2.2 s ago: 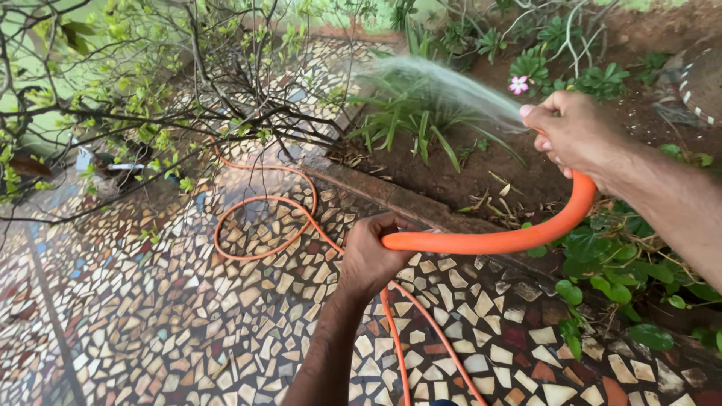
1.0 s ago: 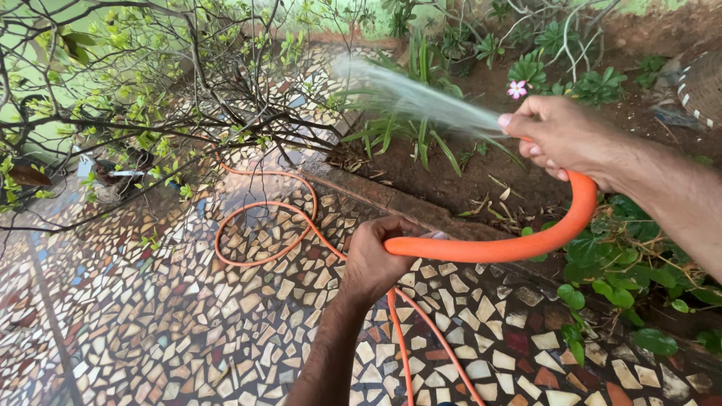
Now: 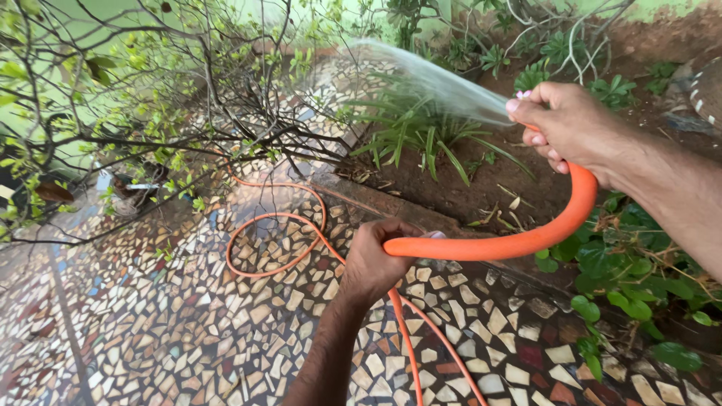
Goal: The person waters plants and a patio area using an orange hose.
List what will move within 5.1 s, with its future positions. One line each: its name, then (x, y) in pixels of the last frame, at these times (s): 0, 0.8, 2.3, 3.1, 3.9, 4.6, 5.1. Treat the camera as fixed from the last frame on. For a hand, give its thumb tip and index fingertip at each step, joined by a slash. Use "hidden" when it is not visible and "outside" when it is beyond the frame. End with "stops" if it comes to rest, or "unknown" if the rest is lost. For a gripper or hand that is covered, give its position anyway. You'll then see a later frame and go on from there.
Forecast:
orange garden hose: (496, 248) (491, 259) (458, 387) outside outside outside outside
left hand: (434, 242)/(422, 250) (418, 268)/(414, 264) outside/(367, 399) outside outside unknown
right hand: (517, 108)/(518, 122) (493, 116)/(504, 133) (433, 246)/(445, 253) outside outside outside outside

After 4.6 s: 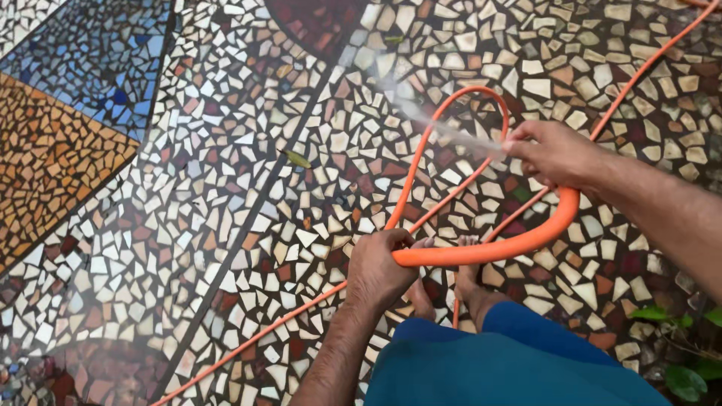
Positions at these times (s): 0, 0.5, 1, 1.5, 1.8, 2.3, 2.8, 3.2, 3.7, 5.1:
orange garden hose: (496, 250) (450, 222) (389, 247) (323, 282) (319, 317) outside outside outside (46, 395) outside
left hand: (432, 244)/(410, 252) (384, 257)/(385, 245) (319, 283)/(321, 260) (250, 309)/(260, 290) (243, 342)/(251, 322) outside outside outside outside outside
right hand: (508, 148)/(508, 155) (446, 123)/(447, 126) (375, 160)/(382, 165) (318, 177)/(325, 178) (319, 194)/(328, 195) (307, 308)/(321, 309) (238, 309)/(254, 308) (192, 333)/(204, 333) (98, 294)/(116, 294) outside

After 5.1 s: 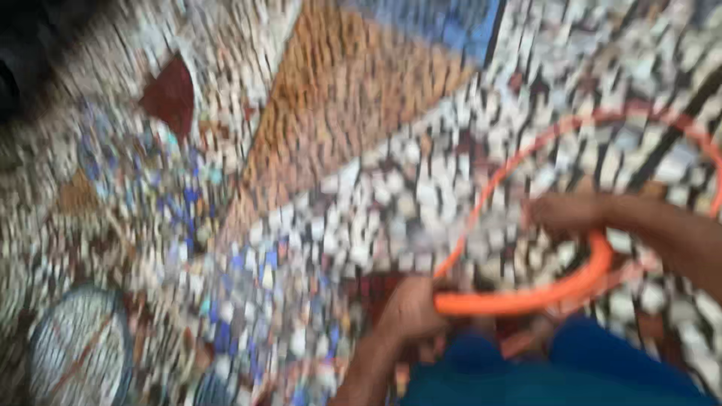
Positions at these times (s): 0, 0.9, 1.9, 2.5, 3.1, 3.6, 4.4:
orange garden hose: (530, 299) (378, 399) (184, 316) (151, 231) (136, 167) (117, 143) (122, 194)
left hand: (458, 318)/(463, 289) (308, 384)/(312, 377) (118, 308)/(121, 300) (53, 249)/(54, 238) (64, 174)/(61, 166) (34, 142)/(34, 132) (57, 183)/(61, 172)
right hand: (523, 220)/(530, 225) (405, 300)/(410, 302) (224, 242)/(230, 247) (208, 185)/(213, 194) (175, 119)/(184, 128) (163, 83)/(166, 80) (171, 135)/(183, 137)

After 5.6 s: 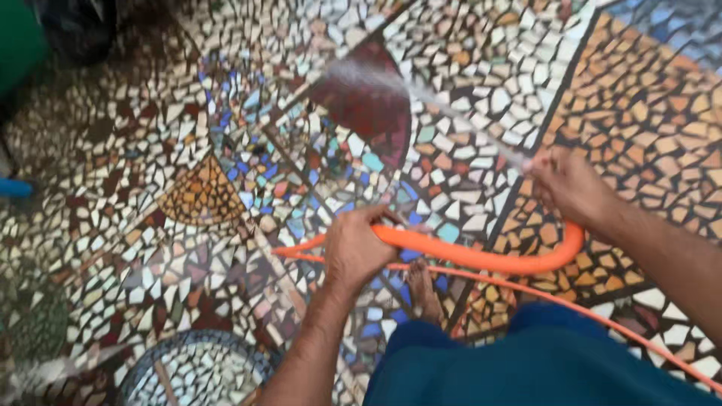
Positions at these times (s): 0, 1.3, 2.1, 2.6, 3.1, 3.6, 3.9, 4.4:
orange garden hose: (491, 262) (408, 42) outside outside outside outside outside outside
left hand: (409, 237)/(395, 220) (349, 4)/(333, 8) outside outside outside outside outside outside
right hand: (533, 176)/(537, 184) outside outside outside outside outside outside outside

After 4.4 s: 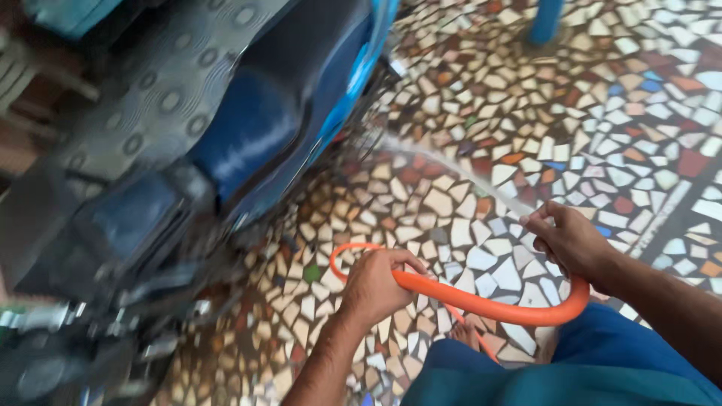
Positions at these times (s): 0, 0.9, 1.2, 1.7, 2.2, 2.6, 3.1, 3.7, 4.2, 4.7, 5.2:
orange garden hose: (496, 310) (619, 42) outside outside outside outside outside (635, 107) outside outside outside
left hand: (421, 283)/(423, 273) (571, 30)/(565, 10) outside outside outside outside outside (577, 55)/(564, 55) (712, 253)/(679, 236) outside outside
right hand: (524, 217)/(532, 229) (616, 4)/(625, 25) outside outside outside outside outside outside outside outside outside

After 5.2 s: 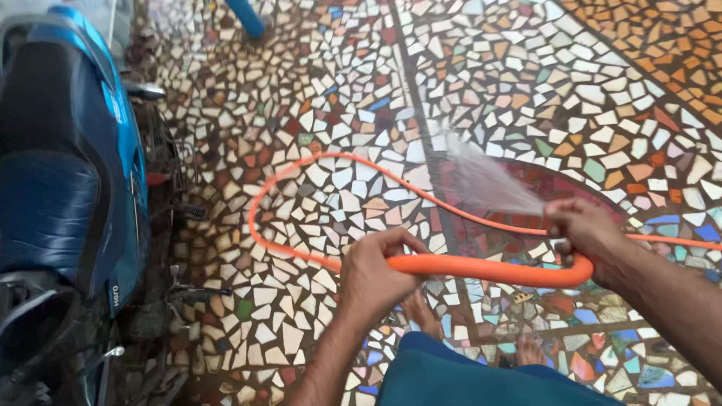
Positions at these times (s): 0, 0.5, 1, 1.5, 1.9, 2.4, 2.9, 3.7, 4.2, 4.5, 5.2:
orange garden hose: (491, 270) outside outside outside outside outside outside outside outside outside outside
left hand: (429, 266)/(426, 249) outside outside outside outside outside outside outside outside outside outside
right hand: (554, 205)/(556, 205) (618, 292)/(615, 294) (615, 385)/(614, 377) outside outside outside outside outside outside outside outside

